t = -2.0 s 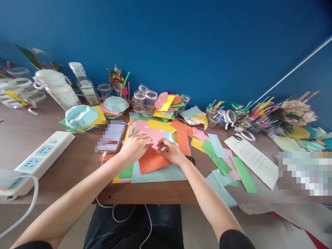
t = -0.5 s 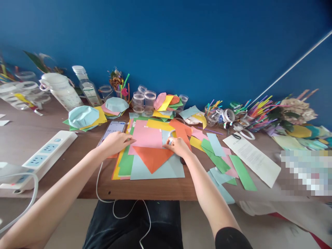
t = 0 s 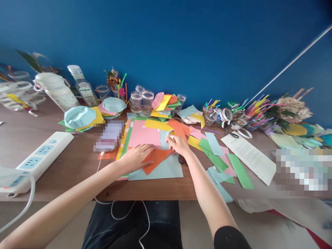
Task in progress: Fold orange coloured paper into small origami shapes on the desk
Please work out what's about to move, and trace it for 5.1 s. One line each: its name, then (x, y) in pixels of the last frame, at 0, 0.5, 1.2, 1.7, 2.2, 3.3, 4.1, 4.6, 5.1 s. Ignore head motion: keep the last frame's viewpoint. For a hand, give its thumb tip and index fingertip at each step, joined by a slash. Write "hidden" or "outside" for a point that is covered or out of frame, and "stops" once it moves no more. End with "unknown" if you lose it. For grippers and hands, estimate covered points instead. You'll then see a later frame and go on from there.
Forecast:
orange square origami paper: (155, 159) (153, 159) (153, 158) (152, 141) (155, 146) (151, 144) (151, 141) (148, 144) (147, 144)
left hand: (153, 161)/(156, 148) (154, 162)/(157, 150) (154, 161)/(157, 150) (149, 133)/(149, 134) (162, 148)/(157, 131) (147, 161)/(152, 145) (147, 145)/(145, 148) (139, 145)/(139, 146) (138, 144)/(131, 149)
right hand: (166, 136)/(167, 144) (162, 151)/(165, 147) (162, 148)/(166, 145) (163, 138)/(163, 137) (163, 139)/(166, 134) (171, 145)/(161, 140) (160, 145)/(160, 140) (160, 151)/(159, 145) (159, 148)/(159, 141)

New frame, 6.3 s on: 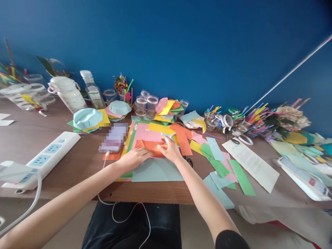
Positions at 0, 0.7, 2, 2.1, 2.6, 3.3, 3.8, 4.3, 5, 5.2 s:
orange square origami paper: (151, 148) (158, 147) (153, 158) (153, 159) (151, 160) stops
left hand: (147, 156)/(153, 155) (149, 148)/(156, 147) (158, 148)/(157, 145) (158, 149)/(157, 145) (158, 146)/(157, 145) (158, 147)/(155, 147) (158, 147)/(155, 147) (158, 147)/(155, 148) (158, 147)/(156, 147) (154, 141)/(153, 147)

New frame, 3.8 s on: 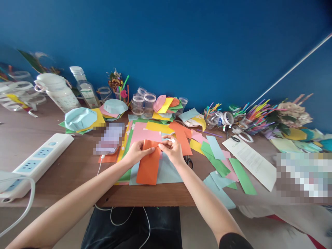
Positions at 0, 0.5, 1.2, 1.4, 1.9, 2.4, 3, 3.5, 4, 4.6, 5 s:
orange square origami paper: (148, 163) (148, 163) (148, 163) (148, 165) (153, 156) (150, 148) (155, 154) (155, 159) (154, 158) (154, 163) (153, 163)
left hand: (156, 148)/(153, 148) (156, 148)/(153, 149) (156, 148)/(154, 148) (152, 142)/(151, 148) (154, 144)/(151, 152) (151, 143)/(150, 147) (155, 143)/(155, 138) (157, 150)/(156, 145) (155, 148)/(155, 144) (157, 150)/(157, 146) (157, 150)/(156, 145)
right hand: (160, 145)/(163, 139) (160, 145)/(163, 139) (160, 144)/(163, 140) (160, 144)/(163, 140) (165, 140)/(169, 137) (160, 152)/(155, 147) (158, 149)/(161, 140) (162, 143)/(165, 138) (161, 145)/(163, 139) (163, 142)/(166, 137) (162, 143)/(166, 137)

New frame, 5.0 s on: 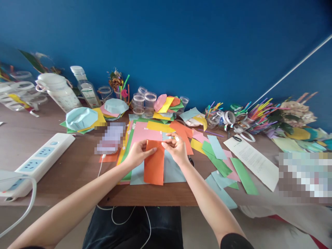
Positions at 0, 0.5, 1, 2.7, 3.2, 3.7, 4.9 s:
orange square origami paper: (154, 163) (154, 162) (154, 162) (157, 160) (157, 159) (156, 160) (161, 148)
left hand: (158, 150)/(157, 145) (158, 150)/(156, 146) (158, 149)/(156, 146) (156, 169)/(158, 151) (152, 165)/(156, 161) (155, 161)/(154, 143) (166, 157)/(156, 133)
right hand: (163, 143)/(166, 137) (163, 142)/(166, 136) (163, 142)/(166, 136) (165, 143)/(162, 141) (165, 143)/(162, 141) (166, 144)/(162, 141) (171, 136)/(174, 134)

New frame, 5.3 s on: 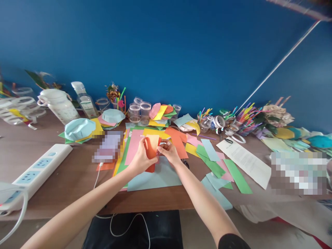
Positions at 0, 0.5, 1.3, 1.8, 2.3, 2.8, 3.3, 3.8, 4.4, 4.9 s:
orange square origami paper: (151, 152) (150, 153) (148, 148) (155, 158) (153, 161) (150, 156) (148, 163) stops
left hand: (156, 157)/(148, 138) (156, 155)/(149, 139) (142, 148)/(144, 143) (137, 160)/(142, 158) (157, 160)/(158, 157) (155, 153)/(154, 149) stops
right hand: (158, 147)/(160, 142) (157, 149)/(160, 142) (161, 147)/(164, 140) (166, 146)/(167, 142) (163, 147)/(164, 143) (161, 145)/(163, 141) (157, 147)/(161, 144) stops

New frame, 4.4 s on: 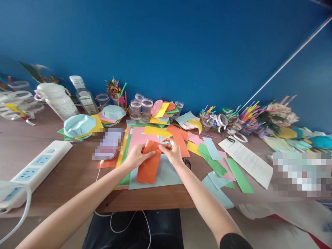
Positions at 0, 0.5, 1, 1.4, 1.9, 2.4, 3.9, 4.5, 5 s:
orange square origami paper: (149, 162) (149, 163) (149, 163) (149, 163) (149, 166) (152, 153) (152, 166) stops
left hand: (157, 152)/(155, 149) (157, 153)/(155, 149) (156, 153)/(155, 149) (156, 153)/(155, 149) (150, 144)/(143, 153) (151, 148)/(151, 151) (153, 149)/(152, 150) (154, 150)/(152, 151) (152, 149)/(149, 143)
right hand: (160, 145)/(163, 142) (160, 145)/(162, 142) (161, 145)/(162, 141) (161, 145)/(162, 141) (159, 146)/(161, 143) (168, 143)/(167, 138) (158, 148)/(160, 142) stops

